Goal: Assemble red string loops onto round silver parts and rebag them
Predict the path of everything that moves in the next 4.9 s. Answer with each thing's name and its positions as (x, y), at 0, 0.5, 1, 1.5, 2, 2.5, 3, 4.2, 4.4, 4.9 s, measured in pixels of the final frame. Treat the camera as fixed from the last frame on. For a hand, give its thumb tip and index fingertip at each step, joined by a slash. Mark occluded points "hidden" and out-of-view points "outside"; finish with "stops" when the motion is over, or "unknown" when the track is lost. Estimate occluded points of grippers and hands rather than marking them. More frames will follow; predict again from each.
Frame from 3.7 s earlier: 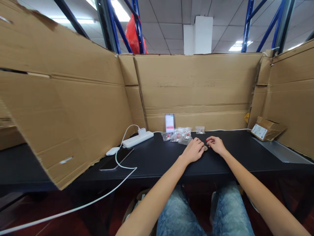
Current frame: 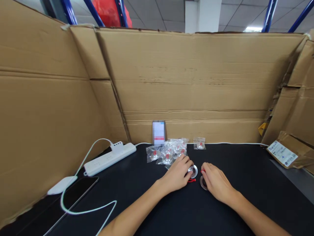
round silver disc: (193, 171) (195, 172) (193, 174) (201, 215) (204, 217) (203, 221) (206, 223) (204, 223) (204, 227) (204, 224)
left hand: (193, 170)/(194, 168) (193, 171)/(195, 171) (190, 174)/(194, 178) (207, 212)/(208, 213) (215, 234)/(214, 222) outside/(212, 215) (214, 234)/(210, 211) (206, 214)/(202, 211) (204, 213)/(201, 212) (203, 211)/(201, 210)
right hand: (205, 171)/(203, 175) (209, 166)/(209, 170) (216, 172)/(211, 170) (209, 216)/(207, 202) (209, 204)/(205, 204) (210, 205)/(205, 206) (207, 213)/(205, 204) (207, 224)/(206, 208) (209, 224)/(205, 205) (206, 229)/(204, 202)

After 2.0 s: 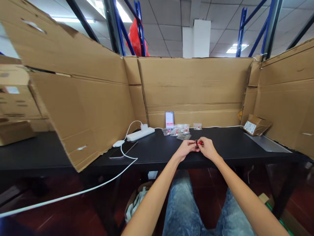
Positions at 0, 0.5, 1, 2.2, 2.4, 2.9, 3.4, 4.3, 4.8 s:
round silver disc: (196, 144) (195, 144) (196, 144) (196, 144) (195, 145) (195, 144) (191, 142) (184, 140) hidden
left hand: (200, 144)/(200, 146) (200, 145)/(200, 144) (199, 144)/(199, 144) (197, 144)/(195, 144) (196, 144)/(195, 144) (196, 144)/(194, 144) (197, 143)/(197, 143) (186, 140)/(186, 141) (199, 140)/(199, 142)
right hand: (199, 144)/(197, 145) (199, 143)/(197, 144) (197, 144)/(197, 143) (197, 145)/(197, 143) (197, 143)/(197, 141) (196, 145)/(196, 141) (195, 147)/(194, 140) (201, 138)/(200, 139) (203, 141)/(202, 143)

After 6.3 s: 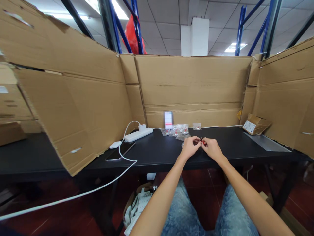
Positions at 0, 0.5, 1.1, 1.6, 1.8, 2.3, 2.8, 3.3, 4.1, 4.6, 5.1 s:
left hand: (200, 143)/(202, 142) (200, 143)/(202, 143) (201, 143)/(203, 144) (200, 142)/(202, 142) (200, 143)/(201, 142) (200, 144)/(202, 143) (199, 143)/(201, 145) (199, 142)/(199, 144) (189, 138)/(191, 139) (187, 143)/(186, 144) (185, 141)/(185, 142)
right hand: (203, 143)/(203, 146) (202, 143)/(201, 144) (203, 142)/(201, 144) (204, 141)/(201, 142) (203, 142)/(201, 144) (203, 144)/(202, 146) (203, 144)/(201, 145) (200, 143)/(198, 139) (203, 142)/(203, 139) stops

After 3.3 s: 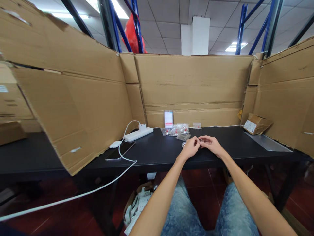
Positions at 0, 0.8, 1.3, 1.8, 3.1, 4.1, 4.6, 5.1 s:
round silver disc: (184, 145) (185, 144) (186, 144) (185, 141) (193, 142) (195, 145) stops
round silver disc: (200, 142) (204, 140) (203, 139) (203, 139) (193, 141) (195, 145) stops
red string loop: (201, 142) (204, 142) (204, 140) (204, 139) (194, 142) hidden hidden (194, 146)
red string loop: hidden hidden (185, 145) (184, 142) (192, 143) hidden hidden (193, 146)
left hand: (199, 142)/(200, 144) (190, 137)/(192, 139) (187, 143)/(186, 143) (185, 140)/(185, 142) (195, 142)/(194, 142) (196, 144)/(197, 141) (195, 143)/(194, 143) (194, 141)/(192, 144)
right hand: (201, 143)/(198, 139) (203, 141)/(203, 138) (205, 137)/(204, 139) (205, 136)/(203, 139) (197, 141)/(197, 135) (196, 144)/(194, 141) (195, 146)/(194, 145) (195, 145)/(194, 146)

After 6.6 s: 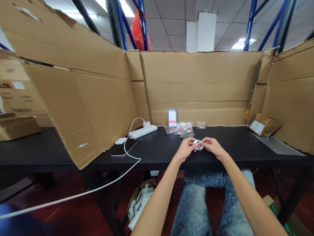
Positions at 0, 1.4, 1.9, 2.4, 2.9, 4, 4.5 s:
round silver disc: (198, 145) (199, 145) (199, 142) (200, 138) (201, 134) (199, 136) (197, 137)
round silver disc: (198, 145) (199, 145) (199, 142) (200, 138) (201, 134) (199, 136) (197, 137)
red string loop: (199, 144) (201, 144) (201, 142) (202, 138) (203, 135) (200, 137) (198, 138)
red string loop: (198, 144) (200, 145) (201, 143) (202, 139) (203, 135) (199, 137) (198, 138)
small clear plastic bag: (187, 135) (187, 135) (187, 135) (192, 135) (193, 134) (192, 133) (196, 136)
left hand: (201, 144)/(199, 143) (195, 139)/(194, 140) (186, 137)/(183, 137) (195, 136)/(191, 135) (194, 134)/(194, 132) (191, 131)/(192, 130) (197, 139)/(198, 135)
right hand: (200, 143)/(201, 145) (202, 144)/(206, 142) (203, 142)/(208, 141) unknown

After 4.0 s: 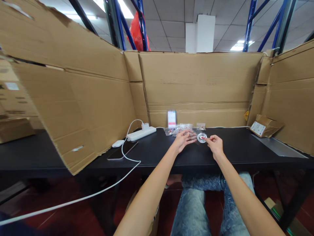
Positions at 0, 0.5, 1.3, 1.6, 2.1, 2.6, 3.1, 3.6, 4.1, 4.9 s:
round silver disc: (199, 138) (198, 139) (192, 140) (192, 142) (199, 144) (200, 148) (201, 150) (200, 150) (201, 151) (199, 148)
round silver disc: (199, 138) (198, 139) (192, 140) (192, 142) (199, 144) (200, 148) (201, 150) (200, 150) (201, 151) (199, 148)
red string loop: (200, 139) (199, 140) hidden hidden (199, 144) (201, 148) (201, 150) (200, 150) (201, 150) (199, 147)
red string loop: (200, 139) (198, 140) hidden hidden (198, 144) (200, 148) (200, 150) (200, 150) (200, 150) (199, 147)
small clear plastic bag: (193, 136) (197, 139) (195, 139) (195, 139) (200, 142) (200, 147) (201, 149) (200, 149) (201, 149) (199, 146)
left hand: (191, 133)/(192, 132) (197, 142)/(199, 137) (197, 139)/(196, 137) (195, 136)/(193, 135) (199, 140)/(198, 140) (197, 139)/(198, 139) (194, 140)/(197, 141) (197, 142)/(197, 137) (199, 143)/(199, 145) (195, 140)/(196, 141)

